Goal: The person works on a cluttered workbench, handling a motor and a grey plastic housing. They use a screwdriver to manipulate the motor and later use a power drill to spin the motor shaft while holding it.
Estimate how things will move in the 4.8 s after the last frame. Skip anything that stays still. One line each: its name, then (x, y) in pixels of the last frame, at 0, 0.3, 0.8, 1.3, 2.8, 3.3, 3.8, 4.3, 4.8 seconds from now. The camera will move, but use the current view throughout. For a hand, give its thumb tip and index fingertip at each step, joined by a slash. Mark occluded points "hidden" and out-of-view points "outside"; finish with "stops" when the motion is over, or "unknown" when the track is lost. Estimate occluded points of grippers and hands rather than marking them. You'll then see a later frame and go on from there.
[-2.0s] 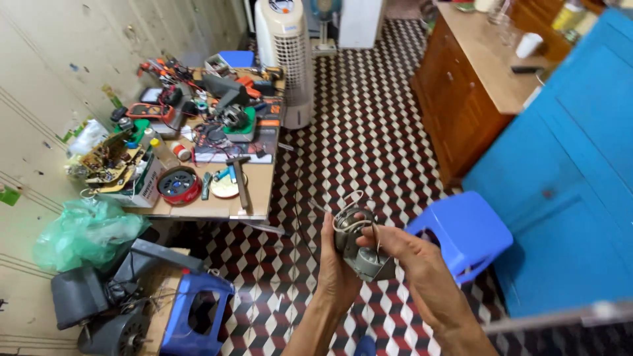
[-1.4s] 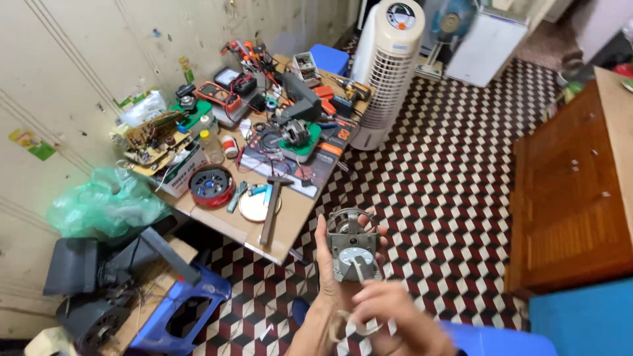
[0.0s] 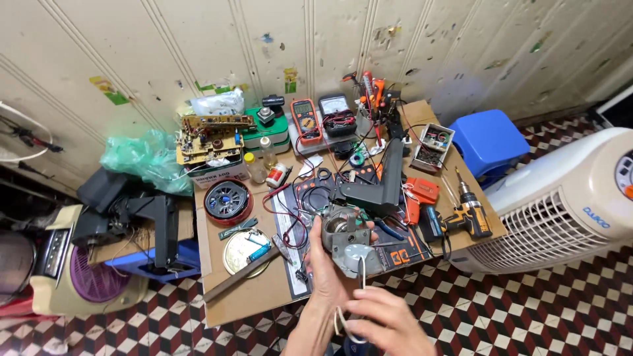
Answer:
grey metal motor end housing with wires: (348, 238) (348, 229) (348, 188) (347, 175) (327, 179) (325, 184) (321, 190) (323, 185) (357, 165)
motor rotor with long steel shaft: (338, 224) (336, 213) (329, 184) (331, 172) (311, 179) (311, 185) (282, 169) (299, 169) (334, 160)
left hand: (315, 218)/(355, 213) (314, 209)/(356, 205) (338, 181)/(332, 168) (330, 175)/(328, 162) (300, 162)/(309, 154) (291, 163)/(295, 154) (265, 158)/(279, 154) (230, 128)/(249, 117) (287, 171)/(283, 160)
right hand: (360, 340)/(350, 321) (435, 277)/(414, 261) (360, 206)/(367, 192) (368, 184)/(359, 181) (352, 184)/(339, 184) (353, 180)/(345, 190) (341, 186)/(331, 194) (340, 181)/(327, 189) (373, 153)/(372, 161)

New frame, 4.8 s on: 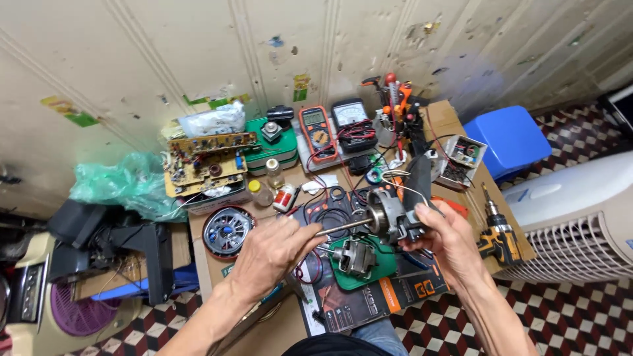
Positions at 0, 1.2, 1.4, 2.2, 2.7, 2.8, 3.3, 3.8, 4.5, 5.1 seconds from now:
grey metal motor end housing with wires: (398, 218) (419, 228) (420, 229) (385, 245) (382, 264) (381, 259) (353, 221) (352, 237) (433, 212) (404, 252)
motor rotor with long steel shaft: (375, 220) (357, 246) (353, 245) (338, 266) (329, 302) hidden hidden hidden (309, 331) (297, 298)
left hand: (321, 241)/(315, 227) (381, 269)/(367, 217) (373, 253)/(365, 227) (359, 260)/(352, 253) (351, 280)/(353, 301) (354, 277)/(354, 294) (330, 241)/(322, 235) (333, 251)/(327, 243) (345, 294)/(349, 320) (312, 261)/(320, 254)
right hand: (421, 209)/(414, 211) (439, 241)/(452, 204) (442, 236)/(452, 204) (405, 239)/(409, 230) (403, 262)/(404, 242) (400, 253)/(402, 243) (364, 197)/(380, 215) (359, 211)/(374, 231) (459, 217)/(455, 195) (432, 243)/(408, 239)

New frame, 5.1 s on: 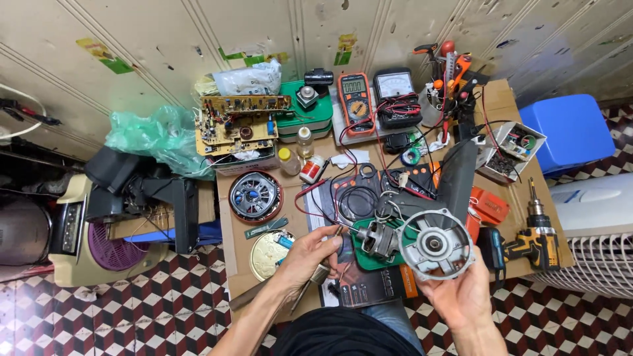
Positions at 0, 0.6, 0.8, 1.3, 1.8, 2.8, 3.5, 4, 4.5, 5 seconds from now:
grey metal motor end housing with wires: (436, 244) (432, 241) (428, 243) (430, 252) (406, 247) (425, 205) (439, 200) (424, 203) (395, 214) (345, 237)
motor rotor with long steel shaft: (318, 273) (285, 211) (293, 203) (290, 206) (303, 212) stops
left hand: (338, 239)/(346, 232) (299, 201)/(296, 203) (296, 196)/(294, 192) (300, 196)/(282, 183) (406, 241)/(398, 218) (414, 205)/(418, 192) (414, 205)/(423, 195) (390, 205)/(389, 194) (358, 214)/(369, 200) (305, 241)/(349, 208)
right hand: (471, 241)/(443, 232) (460, 246)/(431, 242) (460, 250)/(430, 242) (462, 253)/(437, 245) (436, 249)/(414, 243) (442, 193)/(417, 200) (444, 187)/(426, 196) (456, 179)/(434, 181) (435, 231)/(416, 204) (447, 194)/(434, 186)

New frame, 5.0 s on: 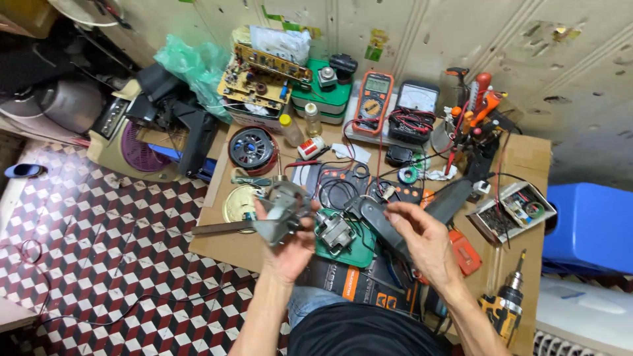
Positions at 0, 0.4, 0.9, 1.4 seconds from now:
grey metal motor end housing with wires: (282, 213) (315, 225) (342, 223) (357, 226)
left hand: (246, 201)/(296, 189) (279, 202)/(334, 204) (302, 193)/(358, 205) (316, 198)/(369, 207)
right hand: (396, 218)/(391, 206) (408, 247)/(400, 239) (483, 298)/(475, 296) (475, 304)/(467, 302)

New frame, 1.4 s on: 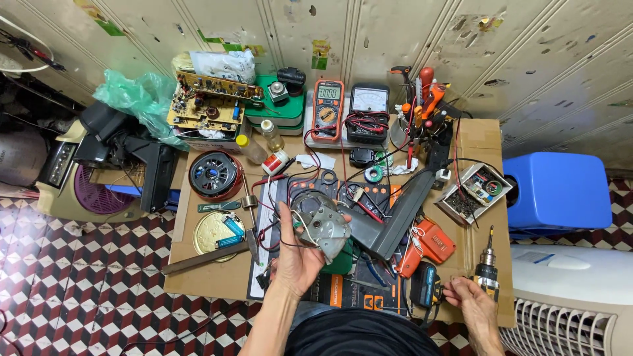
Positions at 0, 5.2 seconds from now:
grey metal motor end housing with wires: (322, 225) (281, 220)
orange and black cordless drill: (485, 285) (384, 286)
left hand: (278, 204)/(332, 205) (242, 188)/(274, 181)
right hand: (457, 281)/(450, 281) (385, 294)/(387, 254)

